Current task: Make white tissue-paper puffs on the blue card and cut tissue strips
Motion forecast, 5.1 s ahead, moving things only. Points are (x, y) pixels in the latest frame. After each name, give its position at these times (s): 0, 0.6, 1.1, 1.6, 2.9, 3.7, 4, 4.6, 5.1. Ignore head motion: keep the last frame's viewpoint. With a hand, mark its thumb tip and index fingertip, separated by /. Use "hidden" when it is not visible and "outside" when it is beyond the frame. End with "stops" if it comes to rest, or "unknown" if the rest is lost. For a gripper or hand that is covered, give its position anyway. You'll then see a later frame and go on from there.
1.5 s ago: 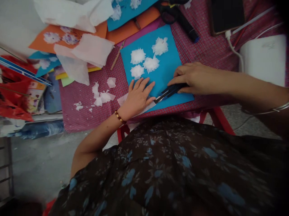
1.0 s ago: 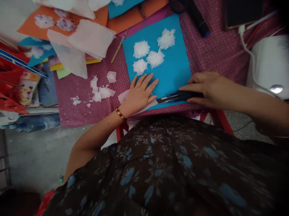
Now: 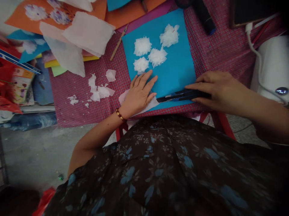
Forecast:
black and blue utility knife: (185, 95) (180, 95) (181, 96) (180, 97) (181, 99) (180, 106) (179, 106) (180, 102) (187, 105)
left hand: (158, 95)/(158, 77) (158, 94)/(157, 78) (152, 91)/(156, 80) (159, 98)/(160, 82) (153, 104)/(150, 101) (148, 102)/(151, 88) (150, 102)/(151, 86) (147, 101)/(150, 85) (134, 96)/(138, 91)
right hand: (193, 97)/(185, 89) (180, 98)/(175, 90) (183, 99)/(179, 93) (178, 102)/(174, 94) (179, 102)/(176, 95) (184, 109)/(181, 102) (186, 108)/(182, 101) (182, 106)/(178, 97) (192, 111)/(189, 101)

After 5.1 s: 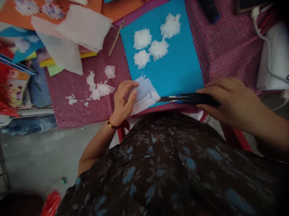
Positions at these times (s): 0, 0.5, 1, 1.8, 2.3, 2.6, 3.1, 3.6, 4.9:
black and blue utility knife: (191, 98) (191, 96) (180, 95) (178, 97) (177, 100) (176, 99) (180, 97) (181, 95) (171, 104)
left hand: (136, 90)/(140, 86) (152, 99)/(151, 101) (157, 100)/(152, 103) (153, 99)/(158, 83) (153, 98)/(159, 83) (152, 96)/(157, 83) (146, 100)/(146, 86) (143, 103)/(141, 105) (149, 97)/(154, 83)
right hand: (198, 104)/(194, 94) (197, 101)/(195, 91) (180, 98)/(176, 91) (178, 99)/(173, 93) (179, 104)/(175, 95) (179, 103)/(174, 95) (184, 100)/(180, 91) (183, 98)/(179, 90) (172, 106)/(165, 100)

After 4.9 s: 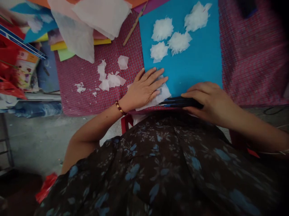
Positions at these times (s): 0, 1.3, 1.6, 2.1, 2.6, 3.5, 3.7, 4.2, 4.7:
black and blue utility knife: (183, 103) (171, 103) (170, 108) (174, 109) (177, 104) (170, 102) (168, 104) (199, 98) (205, 82)
white tissue sheet: (153, 94) (151, 91) (152, 93) (146, 92) (149, 91) (152, 90) (151, 90) (149, 92) (153, 94)
left hand: (161, 93)/(168, 79) (152, 93)/(156, 74) (152, 93)/(157, 74) (135, 84)/(144, 86) (142, 102)/(138, 104) (151, 94)/(153, 75) (151, 94)/(153, 74) (139, 88)/(143, 70) (138, 97)/(140, 98)
right hand: (185, 105)/(178, 98) (171, 106)/(167, 97) (170, 113)/(168, 104) (174, 113)/(172, 104) (177, 109)/(175, 98) (173, 106)/(168, 96) (169, 108)/(165, 99) (199, 107)/(201, 94) (208, 94)/(209, 81)

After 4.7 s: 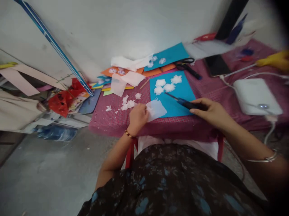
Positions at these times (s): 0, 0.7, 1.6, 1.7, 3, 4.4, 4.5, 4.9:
narrow white tissue strip: hidden (149, 117) (146, 119) (145, 119) (130, 100) (121, 107) (125, 107) (125, 107)
black-handled scissors: (182, 64) (182, 64) (182, 64) (182, 64) (170, 89) (137, 101) (136, 100) (134, 101)
left hand: (145, 112)/(146, 112) (148, 120)/(147, 121) (143, 116)/(148, 113) (143, 115)/(147, 112) (126, 100)/(126, 97) (115, 105)/(116, 106) (119, 105)/(120, 106) (119, 104)/(121, 105)
right hand: (190, 110)/(189, 104) (152, 109)/(149, 104) (171, 72)/(176, 75) (170, 72)/(175, 75) (171, 98)/(159, 96) (136, 101)/(139, 106) (135, 101)/(139, 106) (132, 101)/(137, 105)

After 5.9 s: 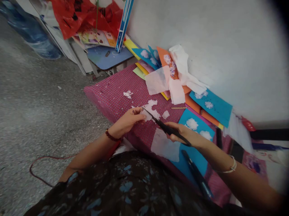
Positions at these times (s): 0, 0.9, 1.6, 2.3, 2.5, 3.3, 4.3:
black and blue utility knife: (196, 173) (196, 173) (196, 173) (196, 169) (203, 173) (209, 176) (209, 176)
white tissue sheet: (165, 145) (165, 145) (165, 145) (169, 145) (177, 149) (180, 146) (177, 149)
black-handled scissors: (167, 128) (215, 131) (218, 129) stops
left hand: (148, 118)/(145, 117) (141, 107)/(139, 95) (154, 133)/(154, 130) (172, 137)/(170, 137) (181, 145)/(180, 145) (168, 156)/(177, 150) (167, 148)/(170, 145)
right hand: (169, 137)/(162, 131) (215, 137)/(215, 128) (203, 169)/(202, 159) (197, 180)/(199, 171) (204, 183)/(206, 173) (187, 166)/(182, 164) (188, 163)/(184, 165)

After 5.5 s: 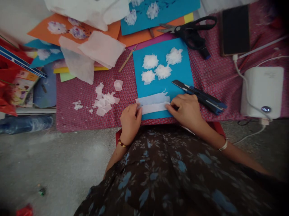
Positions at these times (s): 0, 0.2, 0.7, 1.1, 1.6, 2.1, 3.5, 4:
left hand: (140, 109)/(140, 106) (138, 110)/(138, 107) (159, 126)/(159, 112) (155, 123)/(154, 112) (144, 121)/(144, 115) (143, 119)/(144, 115) (149, 117)/(148, 112) (162, 104)/(163, 104)
right hand: (166, 105)/(173, 109) (168, 103)/(170, 102) (174, 109)/(170, 103) (168, 122)/(161, 110) (170, 122)/(163, 116) (168, 104)/(166, 99) (201, 112)/(197, 98) (205, 100)/(204, 89)

